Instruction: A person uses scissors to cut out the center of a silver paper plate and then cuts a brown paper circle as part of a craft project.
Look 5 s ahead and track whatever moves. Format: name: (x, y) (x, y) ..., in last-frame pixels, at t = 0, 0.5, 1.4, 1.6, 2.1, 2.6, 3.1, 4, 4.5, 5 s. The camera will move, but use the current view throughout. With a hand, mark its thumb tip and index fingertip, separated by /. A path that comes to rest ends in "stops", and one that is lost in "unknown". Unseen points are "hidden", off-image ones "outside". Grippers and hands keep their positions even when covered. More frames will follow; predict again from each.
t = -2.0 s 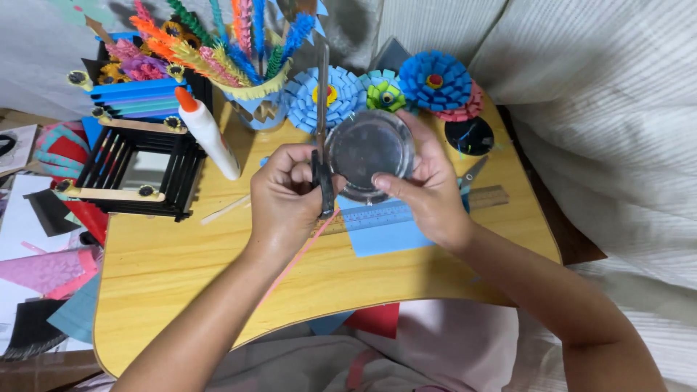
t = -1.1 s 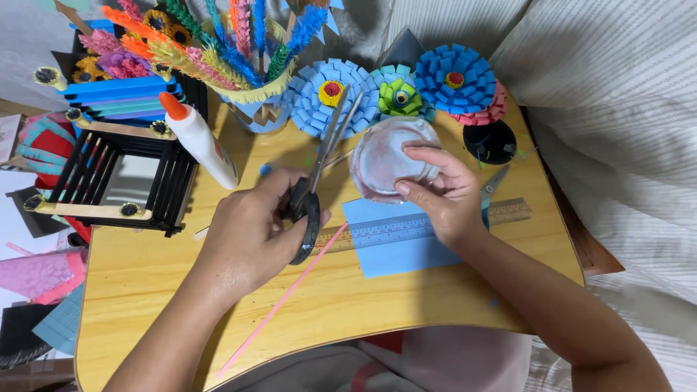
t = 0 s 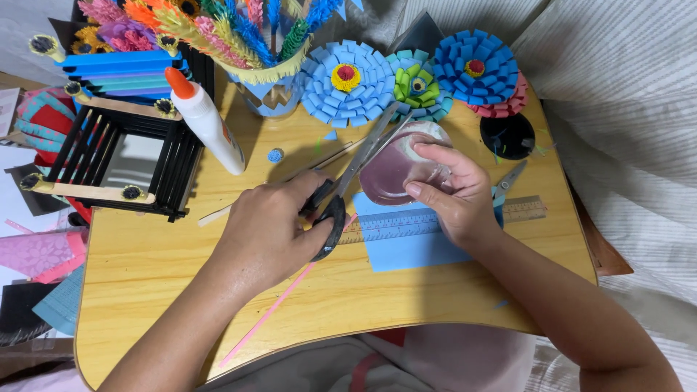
black-handled scissors: (346, 177) (347, 180) (347, 180) (347, 175) (344, 181) (348, 180) (351, 182) (336, 164) (340, 165) (350, 164)
round silver paper plate center: (404, 162) (404, 164) (404, 165) (405, 165) (415, 152) (415, 156) (414, 159) (412, 143) (398, 179) (378, 230)
left hand: (327, 225)/(329, 190) (323, 227)/(329, 200) (324, 225)/(327, 202) (328, 225)/(327, 210) (324, 227)/(323, 203) (332, 226)/(327, 205) (338, 227)/(333, 210) (340, 200)/(332, 202) (349, 210)/(333, 195) (353, 209)/(342, 184)
right hand: (412, 194)/(416, 152) (413, 194)/(416, 154) (412, 195)/(416, 153) (412, 195)/(415, 154) (417, 185)/(428, 138) (418, 190)/(428, 142) (409, 188)/(429, 142) (418, 182)/(431, 126) (416, 193)/(430, 127) (396, 228)/(381, 177)

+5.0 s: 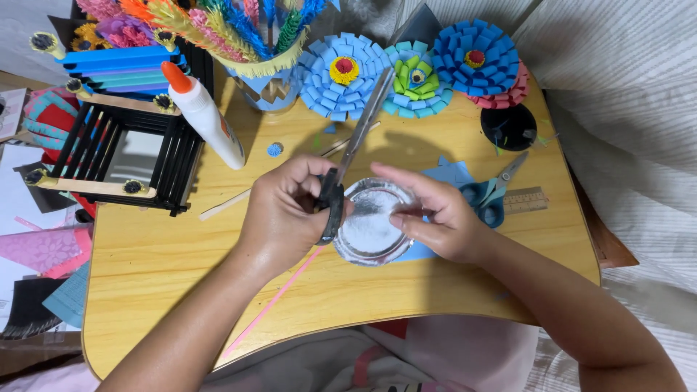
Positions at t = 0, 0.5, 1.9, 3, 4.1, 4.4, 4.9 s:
black-handled scissors: (347, 157) (333, 147) (340, 197) (343, 202) (341, 205) (341, 205) (361, 162)
round silver paper plate center: (376, 222) (378, 188) (392, 209) (395, 214) (395, 216) (395, 216) (385, 215)
left hand: (351, 202)/(340, 177) (344, 195)/(330, 169) (301, 237)/(311, 194) (300, 241)/(311, 195) (296, 241)/(308, 199) (293, 240)/(309, 205) (360, 211)/(352, 183)
right hand: (394, 220)/(379, 169) (405, 192)/(416, 138) (408, 224)/(383, 193) (414, 230)/(386, 207) (412, 232)/(386, 211) (411, 230)/(386, 211) (396, 225)/(391, 217)

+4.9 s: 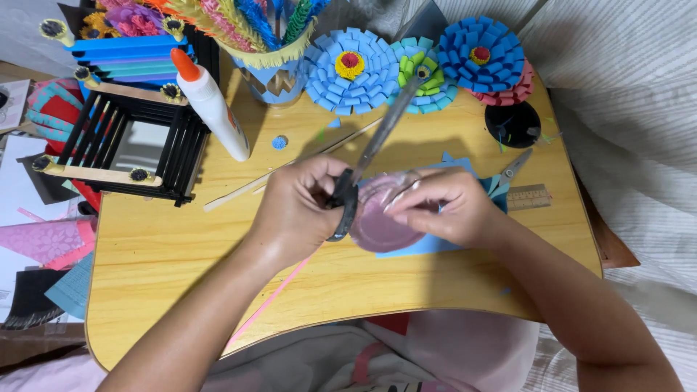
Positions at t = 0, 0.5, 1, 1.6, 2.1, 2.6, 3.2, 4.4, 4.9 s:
black-handled scissors: (367, 158) (316, 130) (343, 167) (350, 175) (350, 176) (351, 174) (341, 174) (348, 181) (350, 180)
round silver paper plate center: (390, 211) (380, 204) (429, 148) (420, 158) (419, 160) (419, 160) (420, 160) (417, 169) (417, 169)
left hand: (366, 207)/(358, 178) (337, 178)/(324, 152) (323, 212)/(333, 180) (328, 218)/(334, 189) (330, 217)/(332, 190) (330, 220)/(332, 197) (318, 218)/(326, 174) (323, 222)/(327, 183) (324, 220)/(327, 194)
right hand: (401, 222)/(395, 213) (399, 217)/(386, 195) (432, 168)/(426, 138) (428, 177)/(420, 151) (427, 180)/(419, 155) (427, 180)/(420, 154) (424, 179)/(418, 155) (415, 186)/(414, 164) (416, 187)/(416, 165)

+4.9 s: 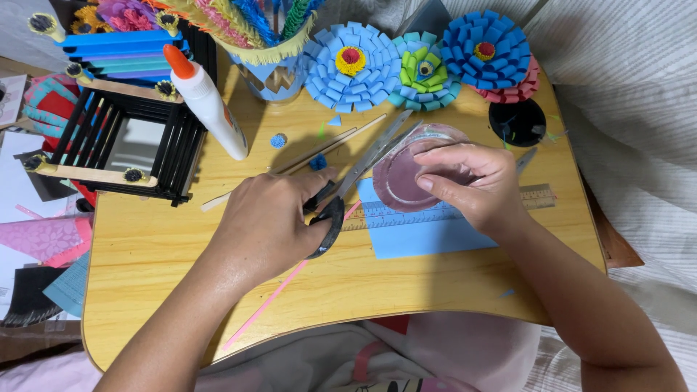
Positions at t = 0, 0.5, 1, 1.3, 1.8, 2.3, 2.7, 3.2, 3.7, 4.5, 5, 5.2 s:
black-handled scissors: (352, 177) (349, 163) (365, 158) (351, 150) (346, 165) (349, 167) (338, 158) (363, 248) (365, 256) (365, 253) (366, 254) (354, 195)
round silver paper plate center: (420, 167) (421, 166) (398, 190) (396, 175) (423, 148) (422, 149) (426, 137) (424, 140) (401, 156) (394, 173) stops
left hand: (325, 219)/(329, 192) (322, 218)/(335, 178) (360, 203)/(356, 183) (358, 203)/(348, 181) (326, 205)/(334, 171) (330, 210)/(335, 175) (314, 206)/(324, 183) (317, 269)/(335, 249) (329, 272)/(343, 246) (332, 270)/(345, 241) (325, 266)/(341, 239) (320, 233)/(325, 198)
right hand: (419, 185)/(420, 163) (421, 185)/(419, 164) (412, 195)/(409, 182) (404, 204)/(402, 175) (426, 172)/(426, 142) (426, 174)/(424, 146) (436, 144)/(446, 95) (438, 142)/(445, 96) (412, 165)/(417, 102) (442, 145)/(428, 127) (413, 199)/(418, 126) (407, 213)/(413, 128)

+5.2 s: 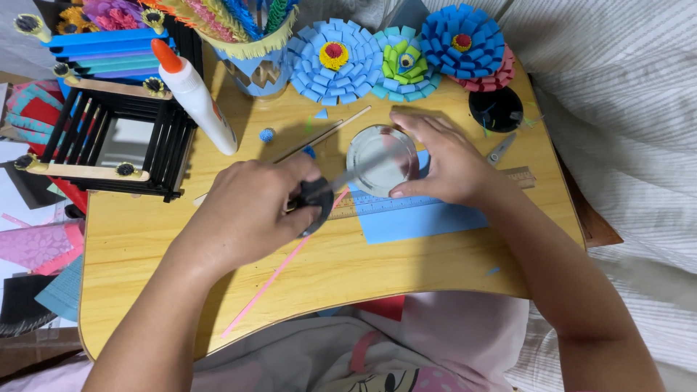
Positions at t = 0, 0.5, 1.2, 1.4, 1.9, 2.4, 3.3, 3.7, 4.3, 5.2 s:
black-handled scissors: (340, 182) (318, 119) (327, 130) (345, 148) (332, 179) (333, 183) (335, 187) (337, 185) (328, 175) (333, 180)
round silver paper plate center: (382, 160) (378, 191) (377, 193) (385, 188) (392, 180) stops
left hand: (308, 219)/(313, 185) (330, 172)/(321, 141) (343, 188)/(332, 151) (331, 197)/(336, 161) (300, 220)/(303, 168) (293, 224)/(299, 172) (296, 224)/(301, 178) (295, 224)/(307, 182) (296, 219)/(297, 168) (300, 220)/(301, 173)
right hand: (393, 199)/(395, 117) (391, 187)/(390, 108) (382, 185)/(376, 166) (386, 188)/(382, 167) (399, 185)/(389, 167) (396, 189)/(386, 175) (396, 191)/(386, 177) (397, 191)/(385, 177) (403, 178)/(396, 154) (399, 183)/(392, 162)

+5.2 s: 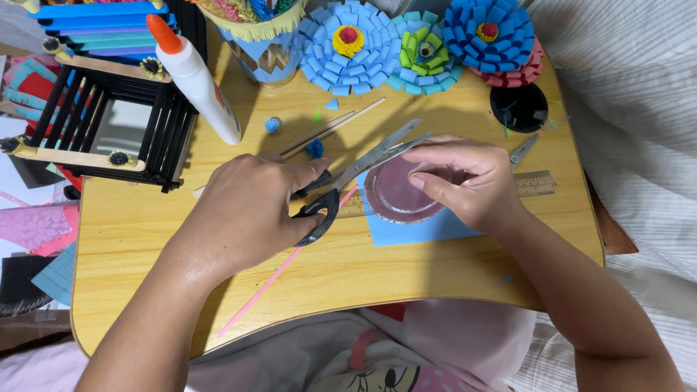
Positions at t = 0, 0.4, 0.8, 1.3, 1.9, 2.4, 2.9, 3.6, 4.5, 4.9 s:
black-handled scissors: (346, 177) (346, 178) (349, 181) (349, 183) (352, 181) (343, 170) (347, 177) (348, 180) (338, 164) (342, 167)
round silver paper plate center: (411, 182) (411, 183) (410, 186) (411, 189) (412, 189) (418, 170) (417, 178) (414, 181) (424, 158) (417, 166)
left hand: (310, 220)/(312, 169) (302, 218)/(314, 168) (311, 219)/(318, 171) (311, 222)/(317, 172) (304, 222)/(318, 184) (307, 218)/(308, 161) (312, 218)/(313, 169) (309, 219)/(316, 170) (303, 214)/(307, 154) (307, 217)/(308, 158)
right hand: (417, 184)/(410, 161) (419, 186)/(410, 162) (417, 189)/(409, 166) (417, 191)/(407, 173) (419, 194)/(405, 174) (424, 172)/(421, 155) (423, 179)/(414, 158) (421, 184)/(411, 163) (431, 160)/(433, 130) (424, 170)/(416, 148)

